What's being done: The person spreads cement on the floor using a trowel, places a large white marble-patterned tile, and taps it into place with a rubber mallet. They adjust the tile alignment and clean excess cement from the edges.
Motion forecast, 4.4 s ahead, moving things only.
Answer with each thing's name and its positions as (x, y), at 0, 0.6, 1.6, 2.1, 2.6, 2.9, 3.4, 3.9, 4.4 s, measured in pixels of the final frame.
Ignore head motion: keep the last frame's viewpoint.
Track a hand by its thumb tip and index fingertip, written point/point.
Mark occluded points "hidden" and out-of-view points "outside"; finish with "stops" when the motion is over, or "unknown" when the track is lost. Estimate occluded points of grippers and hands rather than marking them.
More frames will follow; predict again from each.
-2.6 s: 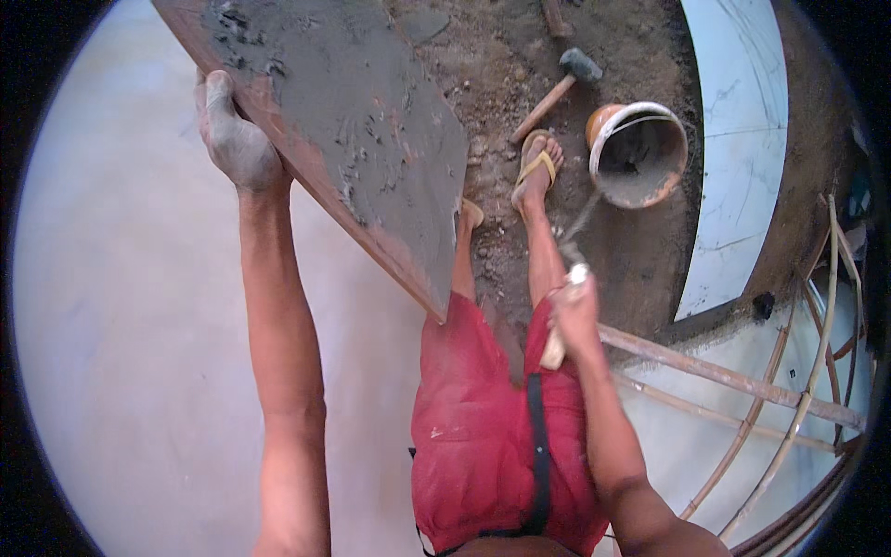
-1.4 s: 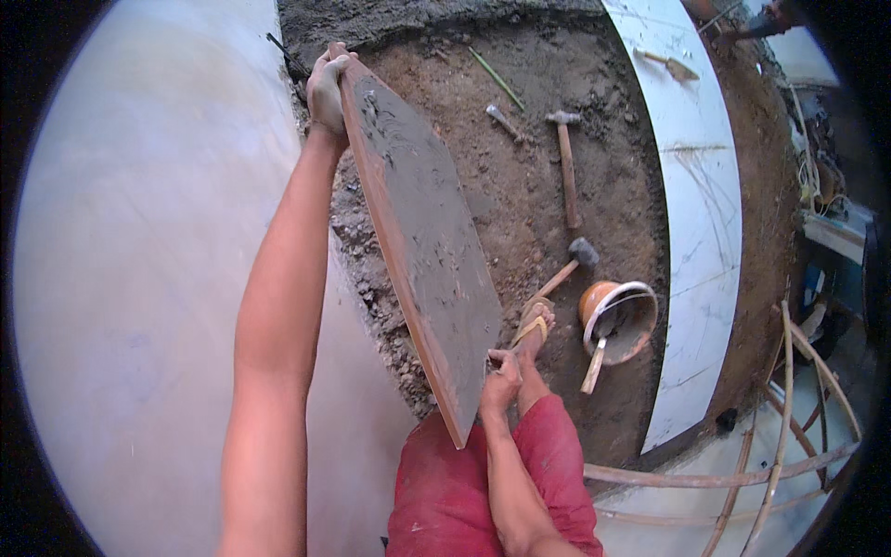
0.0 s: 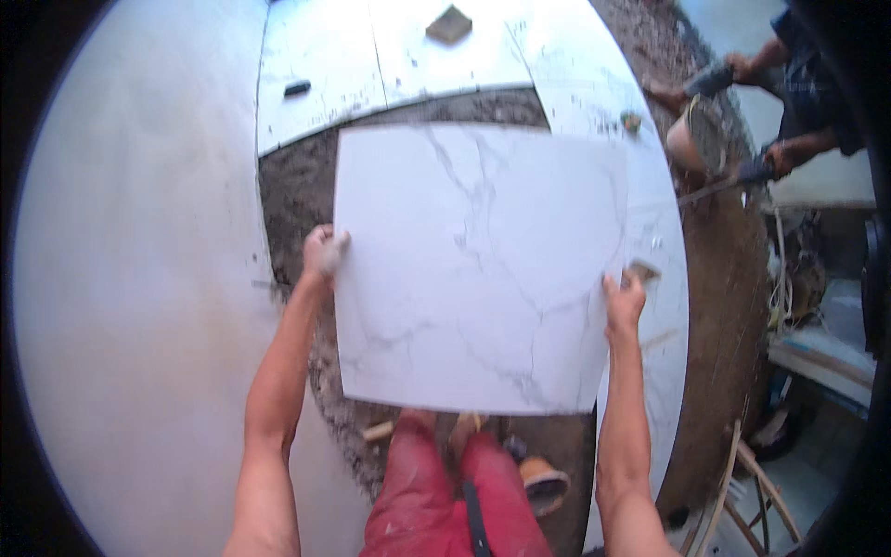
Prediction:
large white marble-patterned tile: (476, 267) (469, 186) (478, 166) (476, 164) (482, 172) (491, 169) stops
left hand: (345, 233)/(341, 232) (377, 170)/(375, 169) (389, 157)/(385, 154) (392, 163)/(393, 158) (390, 162)/(389, 157) (353, 94)/(340, 82) (440, 229)/(446, 223) (352, 242)/(353, 232) (412, 150)/(423, 130)
right hand: (607, 272)/(618, 266) (560, 162)/(570, 152) (550, 142)/(558, 133) stops

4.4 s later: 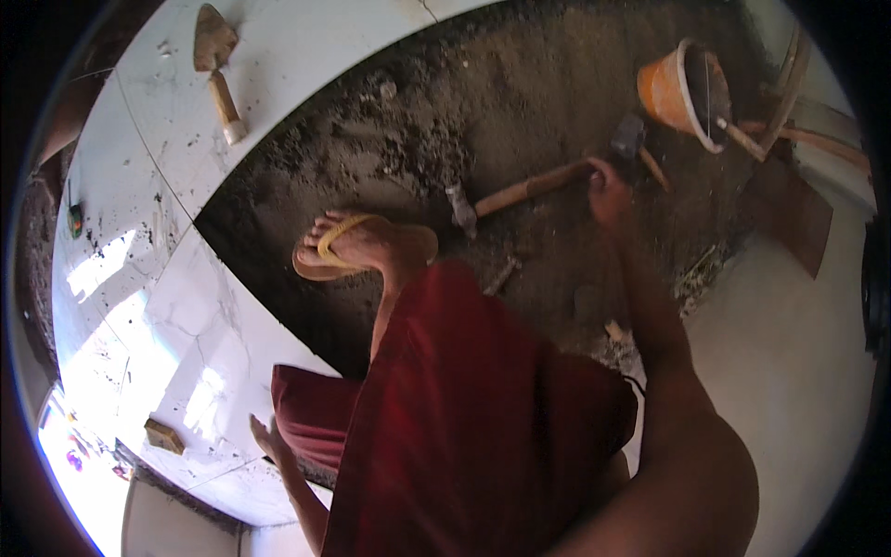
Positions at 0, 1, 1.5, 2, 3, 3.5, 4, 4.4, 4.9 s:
rubber mallet with wooden handle: (640, 150) (555, 117) (225, 278) (196, 313) (161, 361) (154, 354) (159, 374) (144, 372) (143, 383)
left hand: (274, 416)/(251, 412) (254, 360)/(226, 381) (279, 291)/(223, 286) (276, 284)/(217, 281) (244, 344)/(204, 359) (247, 342)/(206, 356) (249, 349)/(204, 354) stops
right hand: (596, 182)/(598, 166) (565, 159)/(566, 143) (253, 245)/(255, 254) (225, 296)/(236, 296) (190, 338)/(195, 320) (181, 335)/(198, 324) (181, 339)/(172, 323) (174, 345)/(179, 323) (178, 361)/(183, 337)

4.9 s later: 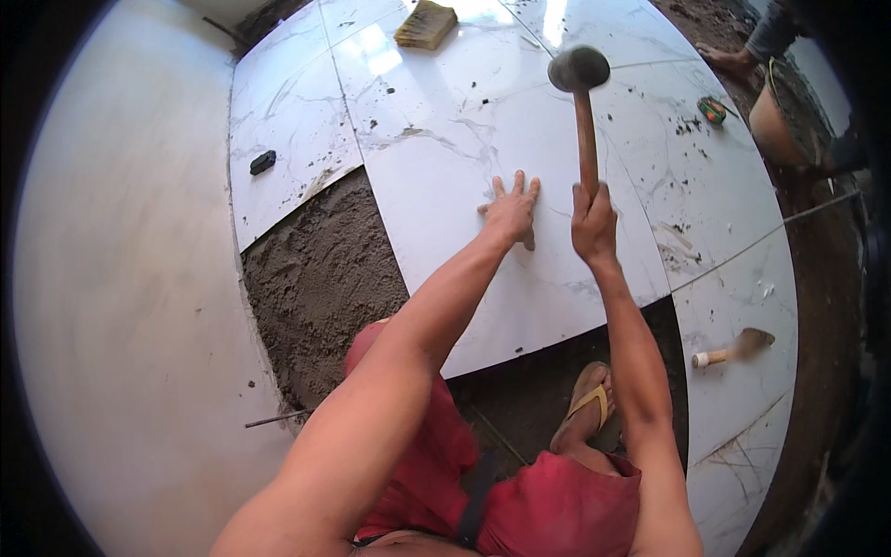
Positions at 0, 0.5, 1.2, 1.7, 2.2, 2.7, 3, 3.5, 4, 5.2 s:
rubber mallet with wooden handle: (585, 125) (516, 112) (481, 155) (525, 155) (582, 200) (623, 297) (679, 449) (699, 445) (719, 441) (600, 177)
left hand: (526, 246)/(534, 174) (506, 231)/(496, 169) (500, 234)/(482, 173) (475, 264)/(472, 222) (409, 497)/(410, 495) (409, 477)/(412, 474) (386, 466)/(395, 465) (452, 377)/(466, 370) (547, 344)/(553, 306) (552, 271)/(534, 214)
right hand: (573, 184)/(581, 194) (538, 168)/(550, 172) (537, 160)/(543, 166) (556, 193)/(567, 191) (619, 249)/(621, 255) (639, 368)/(649, 359) (645, 529)/(644, 523) (576, 518)/(577, 516) (709, 495)/(726, 481) (603, 196)/(600, 205)

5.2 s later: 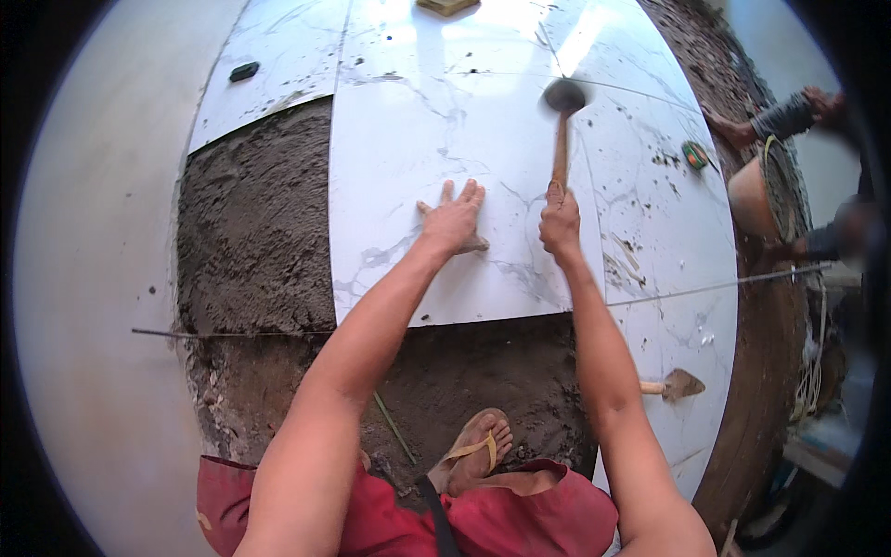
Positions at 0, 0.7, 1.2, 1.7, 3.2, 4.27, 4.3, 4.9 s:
rubber mallet with wooden handle: (561, 142) (462, 158) (424, 117) (428, 114) (454, 427) stops
pointed trowel with white-capped handle: (665, 387) (665, 387) (665, 387) (665, 387) (657, 391) (614, 430) stops
left hand: (484, 249)/(482, 187) (413, 228)/(398, 165) (416, 225)/(402, 161) (409, 227)/(396, 164) (389, 367)/(407, 309) (428, 334)/(454, 309) (429, 339)/(454, 313) (243, 449)/(248, 454)
right hand: (559, 183)/(553, 194) (504, 180)/(507, 190) (458, 175)/(468, 183) (458, 183)/(467, 195) (658, 375)/(647, 377) (447, 540)/(454, 537) (456, 540)/(463, 537) (351, 259)/(350, 250)

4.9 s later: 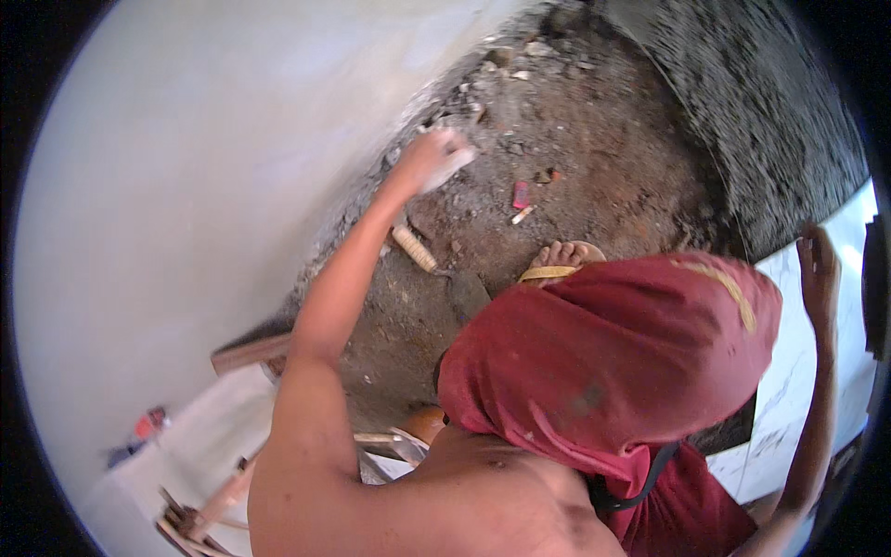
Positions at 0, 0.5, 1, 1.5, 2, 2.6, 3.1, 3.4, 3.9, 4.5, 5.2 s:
trowel with ribbed cream handle: (440, 273) (443, 212) hidden (773, 201) (767, 157) (789, 169) (801, 163) (807, 160) (773, 99) (813, 122) (687, 336)
left hand: (469, 158)/(455, 162) (469, 228)/(464, 211) (772, 278)/(821, 278) (694, 424)/(757, 409) (679, 432)/(753, 418) (680, 429)/(758, 411) (686, 433)/(769, 409) (686, 419)/(769, 390) (695, 427)/(774, 399) (698, 417)/(778, 390) (815, 311)/(838, 312)
right hand: (797, 236)/(798, 225) (557, 190)/(544, 200) (824, 161)/(792, 118) (741, 164)/(737, 171) (734, 115)/(732, 126) (768, 130)/(763, 137) (781, 129)/(776, 138) (789, 130)/(786, 140) (763, 84)/(761, 91) (803, 111)/(797, 116) (723, 368)/(727, 348)

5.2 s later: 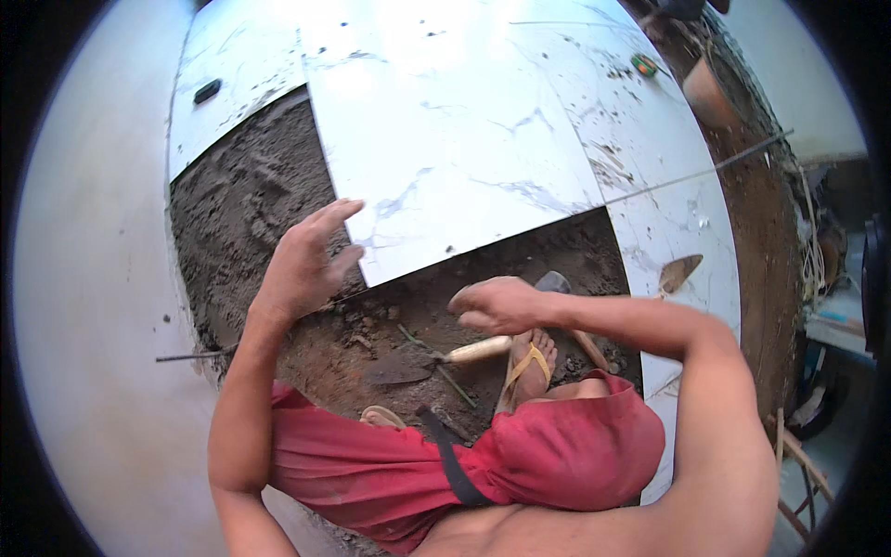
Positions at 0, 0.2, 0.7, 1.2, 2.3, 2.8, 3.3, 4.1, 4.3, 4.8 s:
rubber mallet with wooden handle: (571, 320) (558, 311) (549, 328) (609, 130) (391, 59) (451, 42) (524, 91) (517, 150) (510, 227) (511, 148)
left hand: (356, 253)/(361, 204) (378, 240)/(370, 193) (473, 254)/(474, 200) (461, 182)/(435, 131) (456, 170)/(441, 113) unknown
right hand: (470, 320)/(462, 306) (561, 332)/(568, 312) (579, 367)/(591, 359) (582, 195)/(576, 190) (424, 93)/(437, 95) (469, 97)/(480, 103) (532, 147)/(540, 150) (542, 220)/(547, 214) (554, 248)/(565, 231) (522, 219)/(524, 226)

